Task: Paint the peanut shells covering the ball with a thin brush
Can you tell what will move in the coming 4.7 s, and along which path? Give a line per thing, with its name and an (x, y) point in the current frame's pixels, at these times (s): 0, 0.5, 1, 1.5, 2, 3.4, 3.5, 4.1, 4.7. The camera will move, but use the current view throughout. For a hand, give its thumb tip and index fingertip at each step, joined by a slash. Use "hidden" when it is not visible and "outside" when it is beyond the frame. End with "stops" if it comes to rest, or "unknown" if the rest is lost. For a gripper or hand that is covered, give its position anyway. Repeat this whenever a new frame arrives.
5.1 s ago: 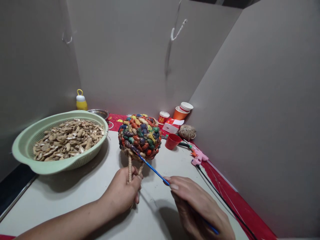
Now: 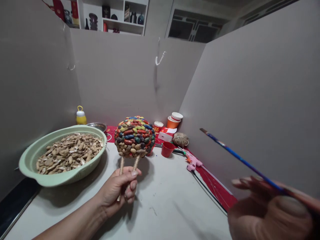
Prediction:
thin blue paintbrush: hidden (234, 162) (219, 149) (191, 147) (185, 147) (180, 148) stops
left hand: (141, 172)/(138, 174) (141, 173)/(139, 176) (141, 170)/(138, 173) (140, 168)/(137, 170) (139, 166)/(136, 170) (140, 169)/(137, 171) (140, 168)/(136, 171) (139, 165)/(135, 168) (140, 165)/(136, 171)

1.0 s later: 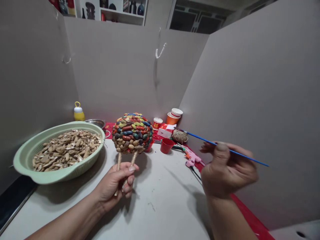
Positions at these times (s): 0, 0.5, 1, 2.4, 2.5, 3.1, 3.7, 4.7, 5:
thin blue paintbrush: (220, 145) (190, 143) (184, 143) (179, 144) stops
left hand: (139, 168)/(136, 170) (138, 165)/(134, 167) (137, 163)/(134, 167) (138, 166)/(134, 168) (138, 165)/(134, 168) (137, 162)/(133, 165) (137, 162)/(134, 168) (134, 163)/(132, 167) (134, 162)/(132, 167)
right hand: (220, 142)/(218, 147) (189, 141)/(189, 142) (183, 141)/(183, 144) (179, 143)/(177, 145) (179, 143)/(177, 144) (178, 145)/(178, 144) (177, 147)/(177, 145) (176, 148)/(177, 147) (178, 149)/(180, 147)

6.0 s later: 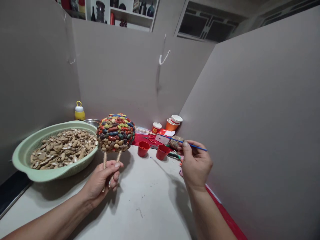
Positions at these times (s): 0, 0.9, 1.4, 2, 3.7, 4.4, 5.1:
painted peanut shell ball with two sticks: (116, 133) (113, 137) (116, 138) (124, 140) (126, 140) (126, 141) (125, 144)
thin blue paintbrush: (181, 142) (149, 127) (162, 129) (185, 132) (179, 140) (182, 142) (174, 138)
left hand: (124, 163)/(123, 167) (120, 165)/(120, 169) (123, 165)/(122, 169) (127, 169)/(125, 172) (128, 170)/(126, 174) (129, 169)/(127, 174) (127, 174)/(126, 176)
right hand: (184, 140)/(183, 142) (152, 123)/(153, 122) unknown

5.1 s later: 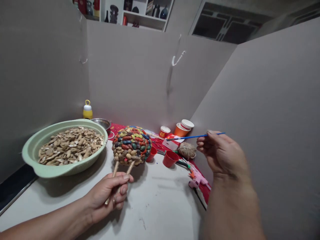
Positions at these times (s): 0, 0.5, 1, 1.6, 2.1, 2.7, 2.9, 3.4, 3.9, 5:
thin blue paintbrush: (186, 144) (175, 137) (165, 143) (162, 143) (166, 145) (167, 145) (165, 146) (167, 145) stops

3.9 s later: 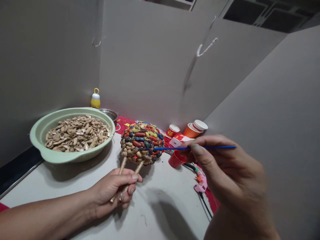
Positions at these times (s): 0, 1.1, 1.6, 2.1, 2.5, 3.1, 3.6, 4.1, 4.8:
thin blue paintbrush: (189, 148) (190, 148) (195, 150) (194, 150) (193, 151) (194, 149) (188, 151) (190, 155) (188, 154)

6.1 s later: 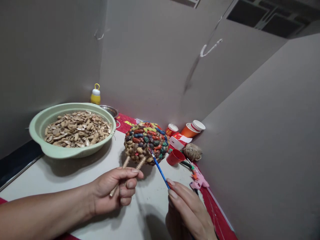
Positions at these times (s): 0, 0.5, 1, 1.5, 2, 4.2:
thin blue paintbrush: (167, 185) (174, 189) (171, 189) (172, 188) (176, 189) (182, 151)
left hand: (138, 173)/(140, 177) (137, 172)/(139, 175) (141, 176)/(141, 178) (144, 176)/(142, 178) (144, 177)/(141, 179) (141, 175)/(139, 178)
right hand: (172, 206)/(167, 193) (175, 209)/(170, 197) (176, 206)/(170, 196) (177, 204)/(170, 195) (179, 201)/(172, 195) (180, 150)/(185, 148)

